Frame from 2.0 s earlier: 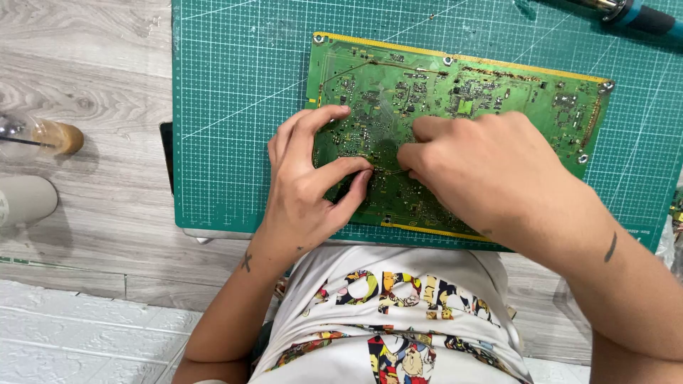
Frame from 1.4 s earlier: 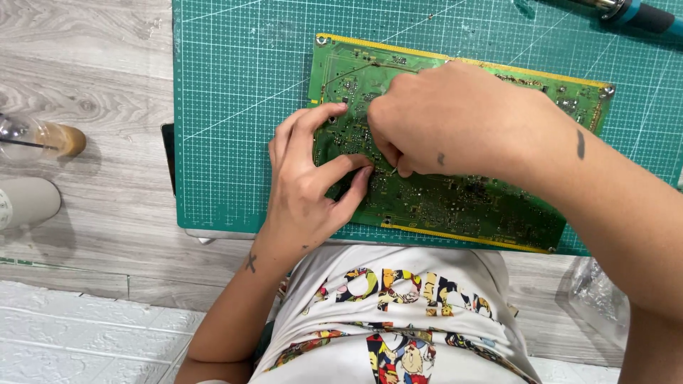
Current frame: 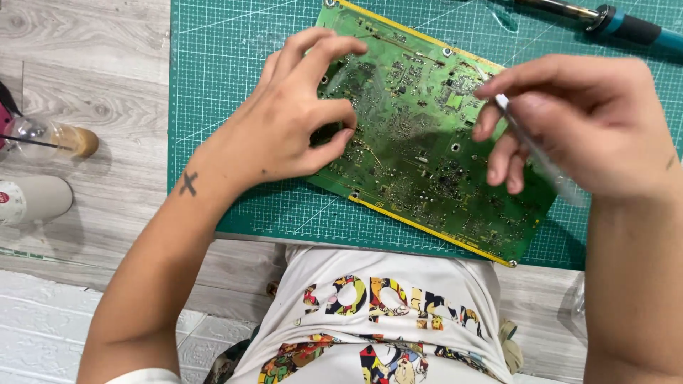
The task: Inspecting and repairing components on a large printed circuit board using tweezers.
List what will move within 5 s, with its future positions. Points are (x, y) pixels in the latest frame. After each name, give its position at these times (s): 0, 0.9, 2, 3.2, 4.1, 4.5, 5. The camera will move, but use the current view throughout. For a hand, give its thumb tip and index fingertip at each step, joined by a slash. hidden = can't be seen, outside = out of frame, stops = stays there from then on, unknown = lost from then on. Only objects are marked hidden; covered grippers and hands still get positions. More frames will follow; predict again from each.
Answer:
large green circuit board: (440, 137) (444, 131) (446, 121) stops
metal tweezers: (528, 139) (418, 103) (406, 89) (412, 104) (408, 173) (404, 207) (421, 217)
left hand: (344, 130)/(336, 127) (344, 135)/(347, 126) stops
right hand: (520, 110)/(486, 89) (380, 141)/(383, 132) (375, 131)/(386, 124) (379, 141)/(385, 135) (375, 152)/(387, 155) (388, 162)/(389, 163) (397, 196)/(386, 189)

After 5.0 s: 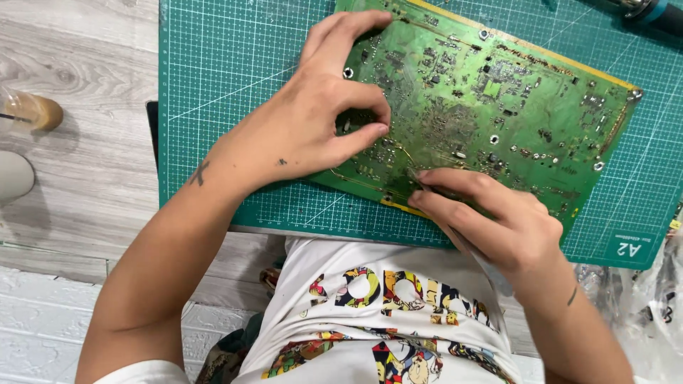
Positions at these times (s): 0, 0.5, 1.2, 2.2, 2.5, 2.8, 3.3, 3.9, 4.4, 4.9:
metal tweezers: (457, 229) (443, 211) (439, 214) (440, 214) (440, 218) (446, 215) (508, 211) (480, 190) (479, 170) (466, 165)
right hand: (428, 206)/(419, 199) (418, 185)/(415, 177) (416, 187)/(409, 176) (412, 180)/(409, 166) (413, 176)/(409, 163) (416, 184)/(408, 168) (478, 202)/(471, 185) (449, 189)/(462, 177) (466, 178)/(470, 161) (469, 174)/(458, 160)

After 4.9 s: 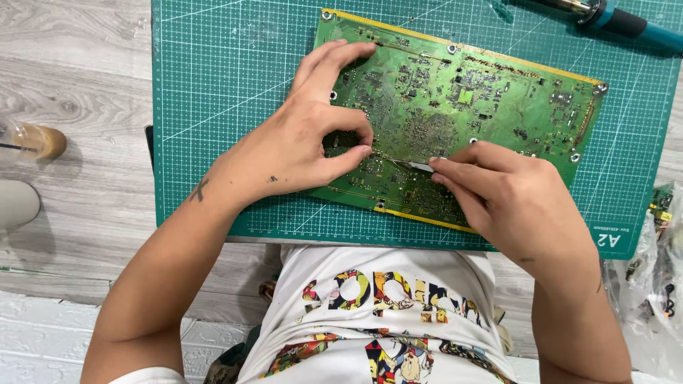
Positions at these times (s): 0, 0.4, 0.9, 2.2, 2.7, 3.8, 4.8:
metal tweezers: (443, 171) (440, 166) (428, 170) (418, 168) (433, 178) (424, 169) (421, 169)
right hand: (446, 179)/(434, 165) (449, 173)/(430, 163) (441, 180)/(431, 165) (435, 182)/(418, 168) (433, 190)/(418, 170) (444, 179)/(426, 165) (443, 184)/(421, 168)

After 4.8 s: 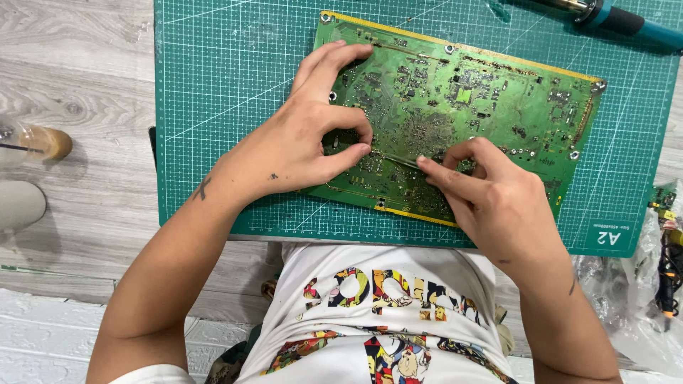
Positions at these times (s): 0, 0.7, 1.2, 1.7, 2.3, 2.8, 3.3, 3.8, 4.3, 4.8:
metal tweezers: (420, 167) (417, 167) (416, 165) (443, 168) (420, 164) (420, 164) (435, 174) (417, 168) stops
right hand: (442, 183)/(421, 167) (438, 178)/(417, 162) (440, 182)/(419, 164) (438, 168)/(424, 161) (439, 176)/(419, 159) (441, 175)/(419, 161) (432, 181)/(406, 156) (435, 180)/(416, 158) stops

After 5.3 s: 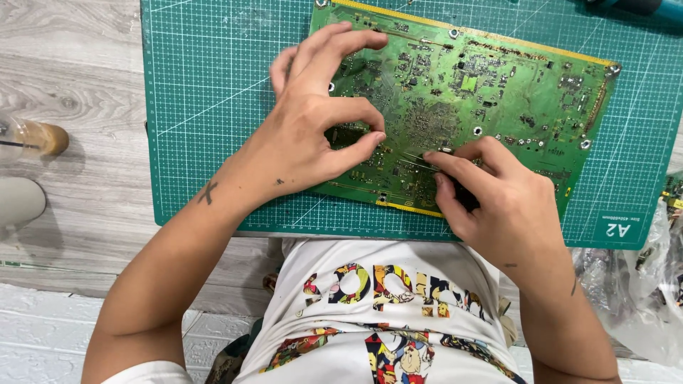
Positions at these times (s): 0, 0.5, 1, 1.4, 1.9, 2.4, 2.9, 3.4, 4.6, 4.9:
large green circuit board: (455, 116) (455, 116) (455, 116) (455, 116) (455, 116) (441, 135) (341, 135) (372, 107) (410, 95) (410, 95)
metal tweezers: (440, 169) (479, 191) (488, 219) (640, 163) (630, 186) (583, 232) hidden hidden hidden hidden
left hand: (376, 139)/(371, 139) (391, 221)/(394, 218) (401, 199)/(402, 194) (365, 208)/(362, 144) (365, 177)/(355, 105) (503, 59)/(448, 66) (306, 57)/(300, 73) (283, 95)/(288, 111) (478, 13)/(439, 25) (487, 8)/(451, 20)
right hand: (446, 178)/(429, 156) (479, 199)/(470, 174) (483, 223)/(479, 202) (615, 146)/(654, 99) (605, 169)/(645, 126) (555, 226)/(574, 201) (523, 246)/(506, 223) outside outside/(164, 377) (180, 372)/(155, 366)

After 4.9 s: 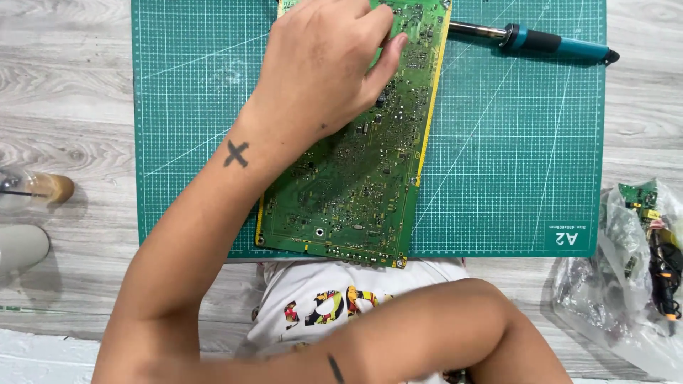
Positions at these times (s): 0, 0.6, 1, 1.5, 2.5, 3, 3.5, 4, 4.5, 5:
metal tweezers: hidden hidden (500, 149) (574, 105) (451, 176) (453, 177) (454, 177) (453, 177) (445, 181) (434, 180)
thin copper wire: hidden hidden hidden (375, 104) (384, 116) (385, 119) (384, 123) stops
left hand: (396, 32)/(368, 43) (360, 138)/(388, 123) (377, 131)/(377, 128) (369, 117)/(369, 117) (359, 102)/(351, 101) (352, 106)/(351, 99) (350, 111)/(347, 110) (352, 115)/(347, 111) stops
right hand: outside (411, 259)/(402, 197) (488, 164)/(537, 83) (635, 203)/(563, 42) (415, 156)/(425, 154) (415, 155)/(425, 153) (416, 157)/(427, 153) (416, 158)/(424, 155) (419, 161)/(417, 155) (417, 158)/(408, 148)

